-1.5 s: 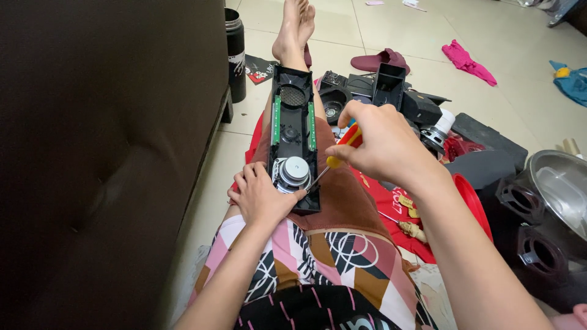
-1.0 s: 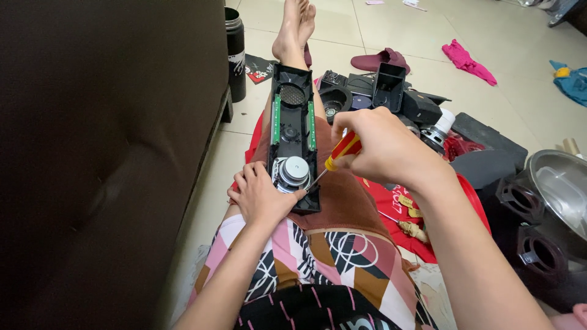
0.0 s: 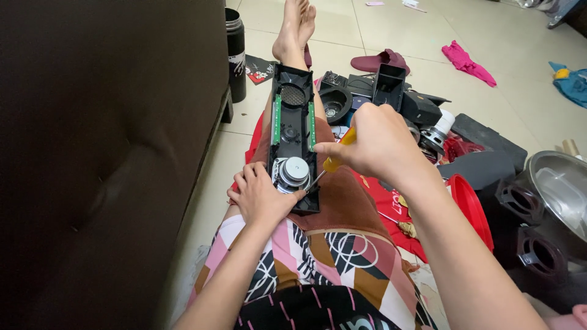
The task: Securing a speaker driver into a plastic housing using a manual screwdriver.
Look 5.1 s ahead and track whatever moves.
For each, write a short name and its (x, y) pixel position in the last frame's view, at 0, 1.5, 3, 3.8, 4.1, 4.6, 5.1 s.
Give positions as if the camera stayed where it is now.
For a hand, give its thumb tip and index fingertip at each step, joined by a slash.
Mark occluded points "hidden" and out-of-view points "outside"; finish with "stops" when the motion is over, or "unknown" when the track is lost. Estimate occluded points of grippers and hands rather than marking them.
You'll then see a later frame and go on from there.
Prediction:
left hand: (302, 193)/(266, 168) (303, 193)/(266, 167) (301, 193)/(266, 167) (300, 200)/(264, 146) (301, 200)/(265, 146) (305, 197)/(264, 146) (301, 198)/(269, 144)
right hand: (317, 154)/(352, 142) (334, 162)/(335, 147) (341, 164)/(332, 144) (341, 176)/(337, 158) (340, 167)/(348, 155) (345, 171)/(343, 155) (341, 180)/(330, 152)

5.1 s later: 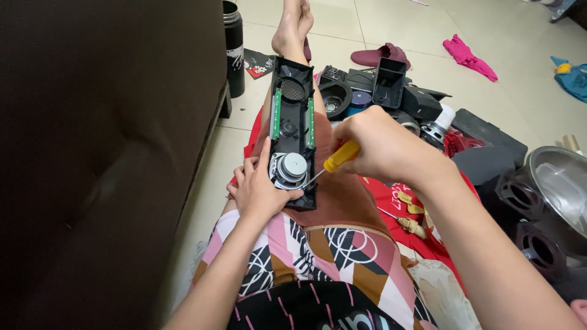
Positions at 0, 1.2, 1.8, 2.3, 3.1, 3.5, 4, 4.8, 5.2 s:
right hand: (340, 175)/(329, 147) (340, 172)/(339, 151) (341, 173)/(342, 150) (342, 167)/(347, 154) (335, 169)/(335, 149) (345, 179)/(338, 157) (343, 172)/(341, 154) (340, 174)/(340, 157) (344, 172)/(346, 156)

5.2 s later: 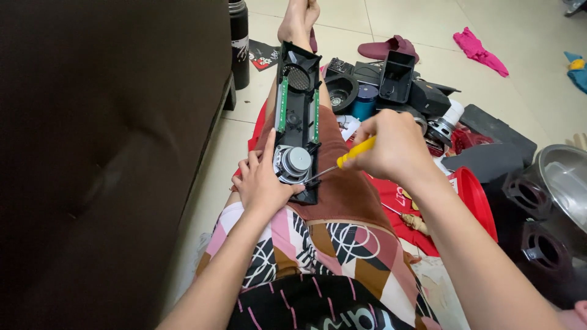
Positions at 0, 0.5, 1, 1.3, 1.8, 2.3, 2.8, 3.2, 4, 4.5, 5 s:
yellow and red screwdriver: (342, 161) (340, 162) (340, 161) (342, 155) (331, 157) (377, 146) (386, 183) (383, 184) (375, 190) stops
right hand: (350, 166)/(352, 150) (350, 172)/(346, 154) (344, 170)/(350, 154) (349, 161)/(348, 136) (339, 168)/(330, 149) (389, 147)/(393, 140) (391, 191)/(401, 185) (352, 158)/(351, 151) (299, 184)/(307, 177) (300, 183)/(311, 171) (299, 187)/(313, 178)

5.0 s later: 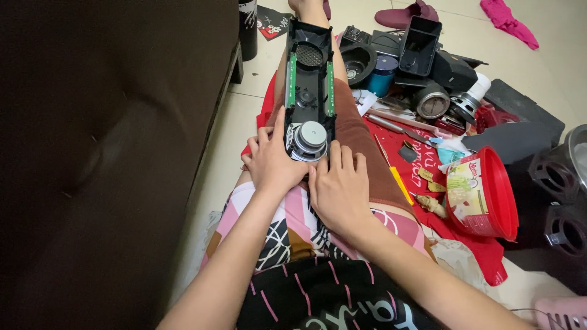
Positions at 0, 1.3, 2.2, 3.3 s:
right hand: (310, 167)/(325, 157) (311, 168)/(325, 164) (308, 166)/(323, 167) (302, 150)/(315, 122)

